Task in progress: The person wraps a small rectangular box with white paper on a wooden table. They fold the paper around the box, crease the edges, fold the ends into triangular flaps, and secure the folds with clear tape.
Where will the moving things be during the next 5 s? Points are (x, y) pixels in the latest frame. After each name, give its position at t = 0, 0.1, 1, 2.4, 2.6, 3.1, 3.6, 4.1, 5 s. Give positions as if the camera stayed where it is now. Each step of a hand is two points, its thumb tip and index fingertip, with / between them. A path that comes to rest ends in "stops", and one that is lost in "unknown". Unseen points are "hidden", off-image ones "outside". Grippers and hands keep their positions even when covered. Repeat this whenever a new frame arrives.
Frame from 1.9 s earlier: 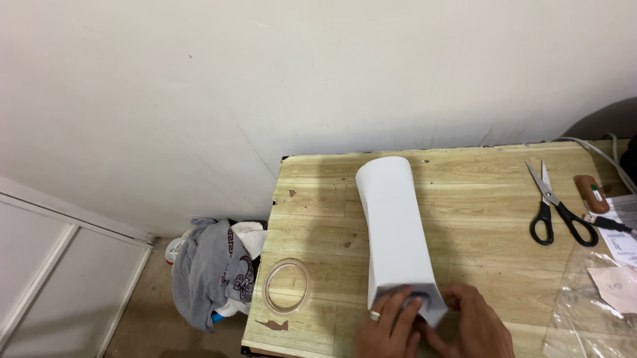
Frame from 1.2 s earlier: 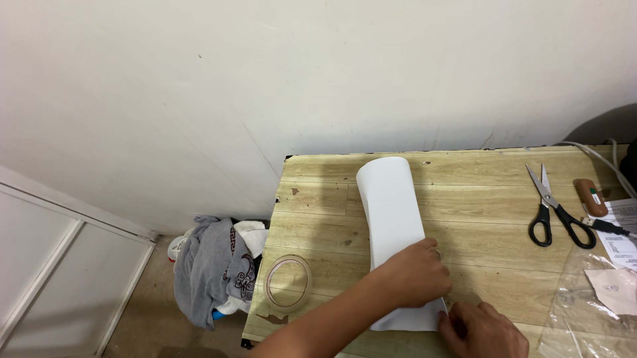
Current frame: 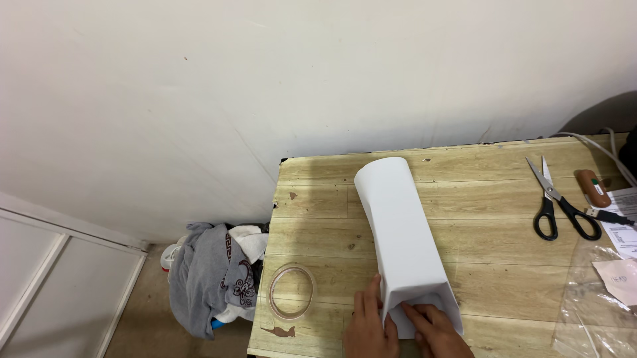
left hand: (385, 319)/(372, 274) (384, 320)/(373, 276) (387, 324)/(373, 288) (397, 302)/(413, 274) (397, 297)/(412, 275) (405, 293)/(412, 275) (414, 294)/(412, 274) (412, 292)/(409, 266) (414, 299)/(407, 268)
right hand: (421, 335)/(403, 304) (421, 336)/(402, 305) (399, 342)/(385, 304) (404, 310)/(408, 302) (412, 303)/(422, 302) (462, 294)/(464, 285) (434, 296)/(444, 291) (427, 293)/(450, 254) (420, 295)/(439, 252)

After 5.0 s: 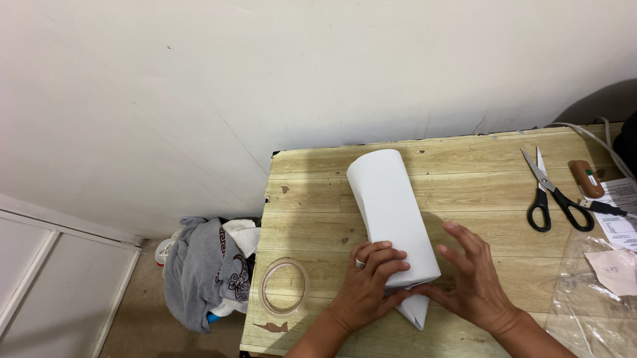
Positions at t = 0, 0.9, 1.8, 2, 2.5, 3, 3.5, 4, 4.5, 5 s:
left hand: (411, 294)/(404, 264) (426, 317)/(409, 298) (403, 308)/(404, 296) (412, 293)/(401, 296) (398, 292)/(383, 295) (395, 300)/(399, 292) (394, 289)/(396, 285) (401, 294)/(401, 266) (403, 283)/(400, 263) (405, 284)/(398, 265)
right hand: (418, 290)/(437, 247) (434, 297)/(416, 254) (417, 286)/(418, 252) (414, 285)/(417, 251) (409, 284)/(417, 251) (408, 283)/(417, 250) (415, 309)/(414, 255) (413, 288)/(414, 255) (414, 289)/(421, 258) (430, 312)/(421, 294)

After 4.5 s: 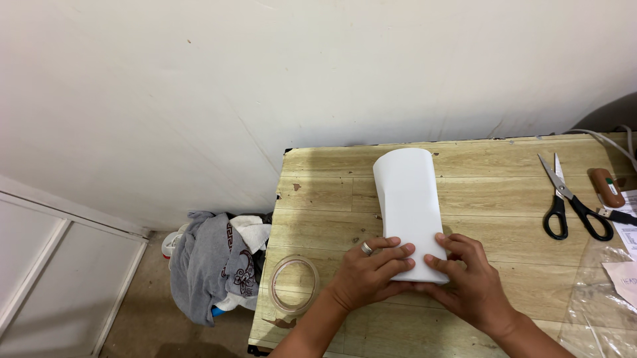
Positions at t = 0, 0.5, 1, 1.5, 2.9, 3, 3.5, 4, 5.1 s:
left hand: (412, 282)/(409, 262) (414, 283)/(406, 265) (409, 285)/(403, 285) (407, 285)/(411, 282) (409, 288)/(406, 285) (409, 289)/(405, 286) (411, 288)/(402, 287) (408, 288)/(405, 287) (425, 290)/(420, 288)
right hand: (422, 289)/(430, 258) (438, 313)/(429, 294) (431, 304)/(425, 285) (434, 301)/(425, 282) (432, 294)/(422, 282) (431, 295)/(423, 282) (421, 294)/(421, 284) (430, 296)/(425, 287) (434, 293)/(423, 260)

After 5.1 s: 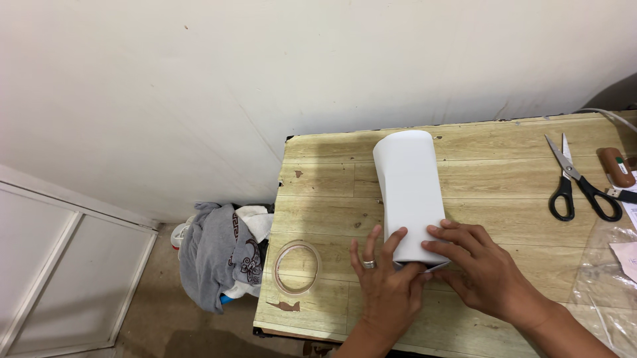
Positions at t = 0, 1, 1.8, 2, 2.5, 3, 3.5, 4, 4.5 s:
box wrapped in white paper: (411, 200) (411, 197) (412, 198) (410, 199) (411, 199) (412, 207) (436, 217) (429, 226) (451, 227)
left hand: (427, 274)/(422, 272) (418, 270)/(412, 272) (420, 271)/(418, 269) (418, 271)/(420, 269) (416, 269)/(411, 265) (419, 273)/(384, 222) (425, 295)/(391, 251) (395, 261)/(370, 220) (440, 265)/(397, 237)
right hand: (436, 277)/(425, 244) (438, 273)/(429, 267) (430, 276)/(429, 269) (433, 276)/(426, 269) (441, 263)/(446, 239) (435, 240)/(437, 244) (443, 263)/(447, 228) (445, 274)/(446, 227) (467, 240)/(466, 203)

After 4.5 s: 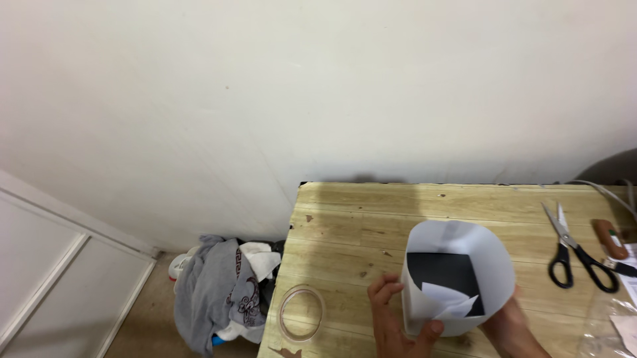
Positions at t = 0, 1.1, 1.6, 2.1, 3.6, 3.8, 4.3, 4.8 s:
box wrapped in white paper: (454, 279) (442, 275) (444, 276) (440, 271) (446, 266) (447, 268) stops
left hand: (444, 321)/(401, 286) (425, 275)/(391, 249) (427, 276)/(399, 243) (425, 271)/(398, 241) (404, 286)/(401, 244) (427, 302)/(402, 247) (419, 301)/(394, 253) (413, 304)/(395, 268)
right hand: (470, 294)/(467, 255) (447, 283)/(479, 261) (449, 282)/(466, 257) (457, 285)/(469, 253) (408, 336)/(418, 268) (413, 338)/(420, 274) (455, 329)/(424, 268) (452, 324)/(425, 268)

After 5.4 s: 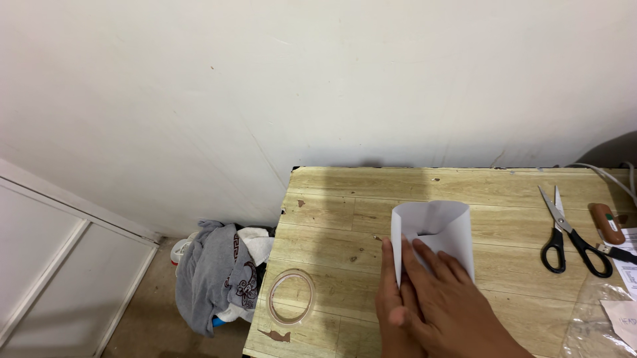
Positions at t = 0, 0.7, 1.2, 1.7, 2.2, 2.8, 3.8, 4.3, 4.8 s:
left hand: (398, 265)/(388, 242) (407, 273)/(382, 234) (410, 274)/(381, 237) (417, 263)/(380, 234) (416, 262)/(388, 233) (423, 259)/(386, 230) (425, 260)/(381, 227) (419, 262)/(386, 227) (419, 268)/(388, 228)
right hand: (398, 303)/(406, 249) (466, 268)/(497, 226) (450, 242)/(457, 239) (449, 246)/(453, 229) (422, 314)/(433, 242) (466, 307)/(438, 247) (455, 339)/(449, 273) (455, 324)/(432, 266) (427, 299)/(407, 246)

